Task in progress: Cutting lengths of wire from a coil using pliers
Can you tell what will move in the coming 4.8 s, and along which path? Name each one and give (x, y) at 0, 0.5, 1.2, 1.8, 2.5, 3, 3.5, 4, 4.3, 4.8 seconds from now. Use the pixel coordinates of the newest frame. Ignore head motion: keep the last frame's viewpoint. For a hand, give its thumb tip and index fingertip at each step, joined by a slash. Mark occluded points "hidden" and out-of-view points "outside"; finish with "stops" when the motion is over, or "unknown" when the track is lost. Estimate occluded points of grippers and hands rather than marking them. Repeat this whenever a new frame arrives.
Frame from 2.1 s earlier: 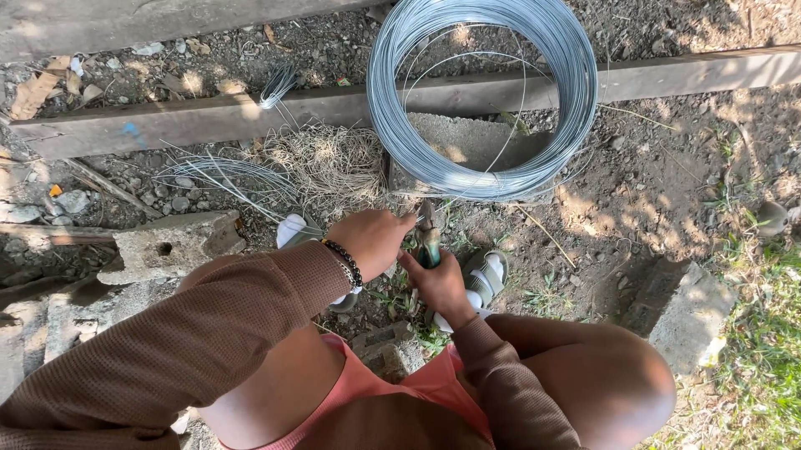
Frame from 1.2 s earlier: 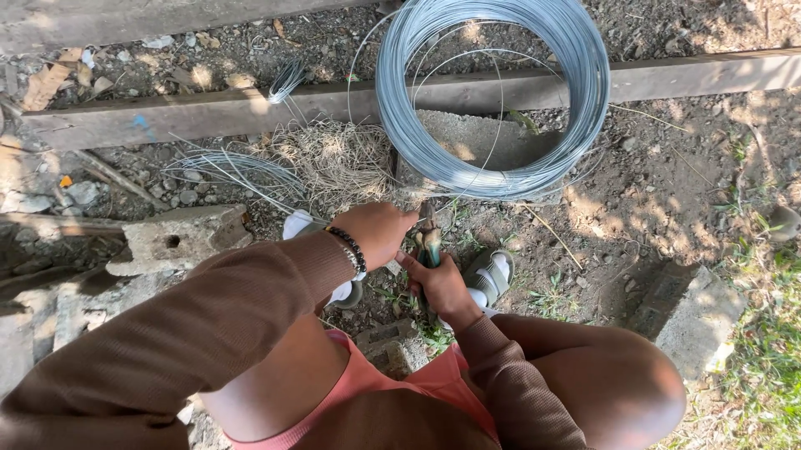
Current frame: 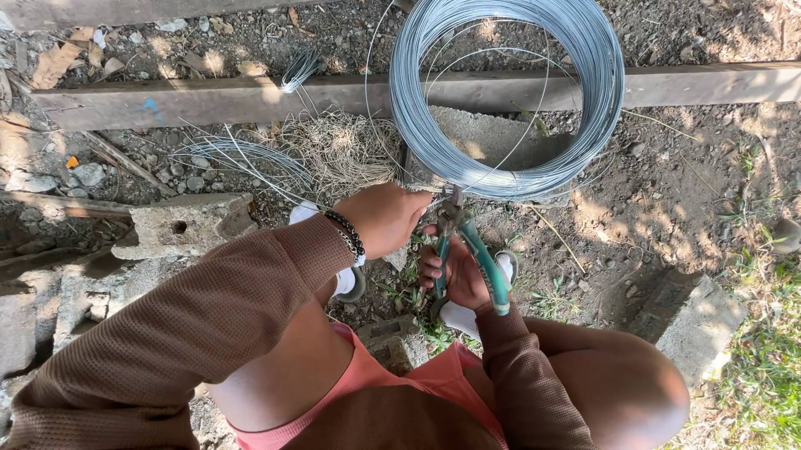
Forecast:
green-handled cutting pliers: (459, 244) (452, 245) (451, 243) (448, 241) (442, 239) (437, 244) (451, 243) (462, 236) (456, 240) (451, 240)
left hand: (414, 206)/(421, 210) (412, 207)/(417, 213) (412, 208)/(417, 211) (412, 209)/(417, 208) (411, 226)/(420, 215) (409, 231)/(415, 217) (410, 208)/(414, 217) stops
right hand: (467, 233)/(426, 227) (459, 229)/(423, 226) (467, 229)/(422, 221) (465, 227)/(421, 223) (412, 244)/(417, 260) (423, 240)/(413, 255) (469, 233)/(423, 228) (465, 242)/(426, 218) (458, 241)/(430, 246) (449, 244)/(434, 252)

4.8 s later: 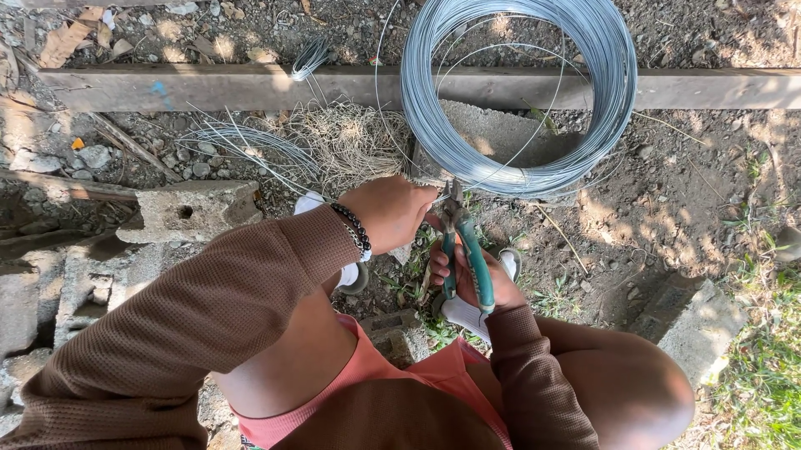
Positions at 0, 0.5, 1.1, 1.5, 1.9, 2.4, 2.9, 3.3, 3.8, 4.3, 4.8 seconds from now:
green-handled cutting pliers: (461, 238) (456, 237) (457, 230) (443, 234) (453, 241) (447, 241) (456, 249) (450, 225) (402, 137) (414, 168) (418, 163)
short lengths of silver wire: (314, 199) (315, 199) (316, 202) (317, 193) (322, 193) (313, 186) (324, 189) (272, 164) (266, 53) (224, 134) (234, 144)
left hand: (420, 203)/(420, 215) (419, 203)/(422, 209) (424, 217)/(431, 203) (412, 211)/(424, 207) (424, 205)/(433, 207) (416, 212)/(424, 212) (419, 210)/(428, 212) (374, 189)/(375, 194) (262, 50)/(273, 50) (193, 79)/(203, 80) (203, 100)/(213, 101)
right hand: (458, 241)/(442, 249) (481, 232)/(429, 225) (423, 237)/(437, 253) (414, 241)/(422, 257) (422, 242)/(426, 263) (429, 242)/(432, 264) (432, 242)/(428, 259) (430, 228)/(430, 240) (401, 145)/(415, 126) (408, 131)/(415, 121) (416, 132)/(421, 129)

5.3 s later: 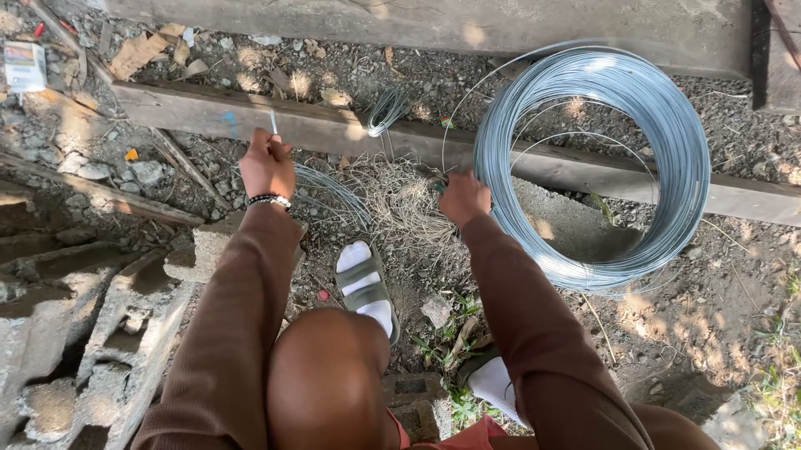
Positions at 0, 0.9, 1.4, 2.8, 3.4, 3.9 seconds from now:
green-handled cutting pliers: (442, 186) (454, 236) (463, 249) (571, 309) outside outside
short lengths of silver wire: (278, 148) (257, 212) (252, 205) (502, 212) (515, 285) (502, 265)
left hand: (273, 139)/(278, 143) (251, 147)/(249, 152) (261, 185)/(249, 179) (586, 210)/(557, 187) (602, 297)/(561, 266) (575, 268)/(532, 259)
right hand: (443, 195)/(454, 190) (452, 243)/(459, 227) (454, 257)/(461, 242) (555, 329)/(559, 302) outside/(619, 448) outside/(627, 433)

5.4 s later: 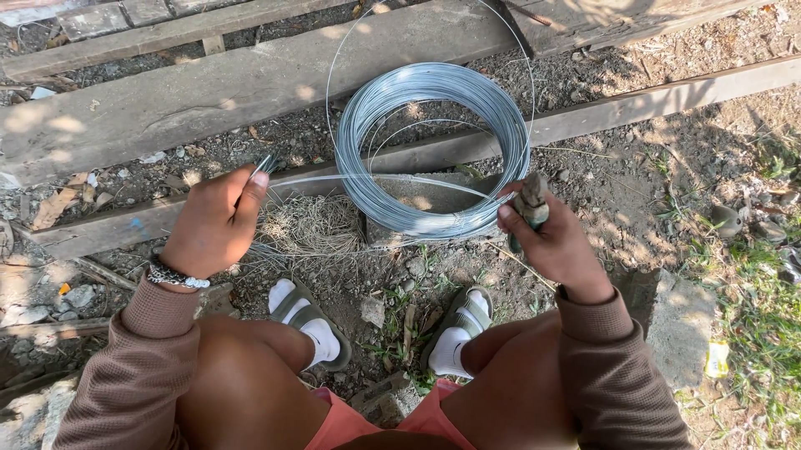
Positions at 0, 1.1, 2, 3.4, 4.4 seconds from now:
green-handled cutting pliers: (531, 210) (503, 220) (488, 221) (499, 221) (557, 194)
short lengths of silver wire: (244, 200) (345, 208) (337, 211) (370, 208) (418, 190)
left hand: (262, 176)/(262, 204) (433, 212)/(442, 207) (434, 219)/(434, 219) (354, 200)/(333, 228) (361, 205)/(339, 227)
right hand: (501, 213)/(498, 201) (477, 223)/(471, 226) (459, 227)/(457, 226) (467, 227)/(466, 231) (532, 194)/(532, 192)

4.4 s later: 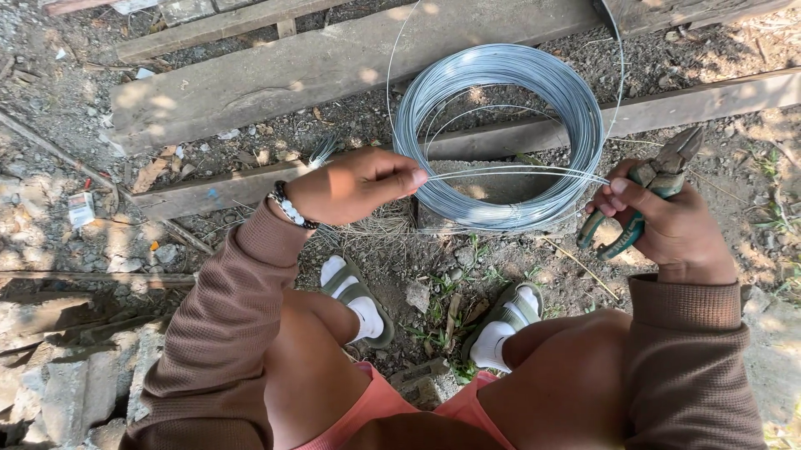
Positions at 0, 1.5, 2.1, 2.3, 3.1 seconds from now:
green-handled cutting pliers: (648, 188) (620, 14) (378, 308) (381, 324) (467, 292)
short lengths of silver wire: (482, 171) (330, 56) (249, 97) (298, 110) (551, 176)
left hand: (420, 182)/(395, 203) (296, 109)/(308, 135) (227, 134)/(231, 165) (274, 137)/(272, 167) (522, 181)/(511, 207)
right hand: (616, 185)/(616, 183) outside (384, 283)/(372, 288) (382, 308)/(379, 308) (465, 304)/(488, 290)

